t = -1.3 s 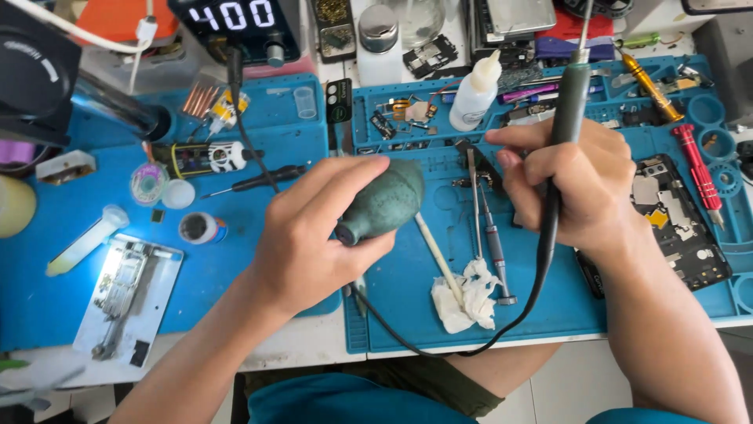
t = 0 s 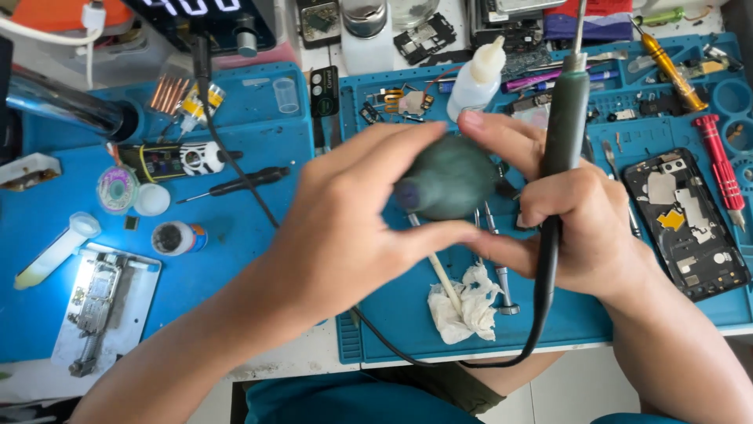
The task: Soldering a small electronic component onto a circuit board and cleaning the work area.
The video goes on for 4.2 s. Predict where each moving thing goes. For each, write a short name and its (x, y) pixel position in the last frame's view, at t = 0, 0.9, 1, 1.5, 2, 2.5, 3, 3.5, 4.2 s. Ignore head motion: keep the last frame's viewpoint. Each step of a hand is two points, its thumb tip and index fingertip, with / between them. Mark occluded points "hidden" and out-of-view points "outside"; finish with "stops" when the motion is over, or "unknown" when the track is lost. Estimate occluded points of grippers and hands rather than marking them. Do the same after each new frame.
green rubber air blower bulb: (448, 178) (533, 168) (534, 165) (535, 165) (535, 166) (538, 166) (544, 171) (541, 171) (541, 163)
soldering iron with dark green grip: (564, 135) (672, 121) (673, 119) (673, 118) (674, 125) (679, 125) (686, 137) (681, 138) (678, 124)
small black electronic component: hidden (395, 172) (396, 172) (412, 164) (412, 162) (413, 162) (413, 167) hidden hidden
left hand: (477, 235)/(442, 128) (388, 173)/(372, 177) (387, 171)/(369, 176) (412, 172)/(401, 165) (408, 165)/(398, 170) (401, 164)/(397, 163) (369, 152)/(407, 165) (352, 150)/(397, 167) (351, 143)/(396, 164)
right hand: (478, 242)/(537, 209) (501, 242)/(594, 206) (501, 240)/(599, 193) (503, 235)/(594, 201) (499, 237)/(602, 193) (501, 235)/(609, 194) (500, 224)/(600, 223) (499, 226)/(594, 224) (508, 234)/(611, 186)

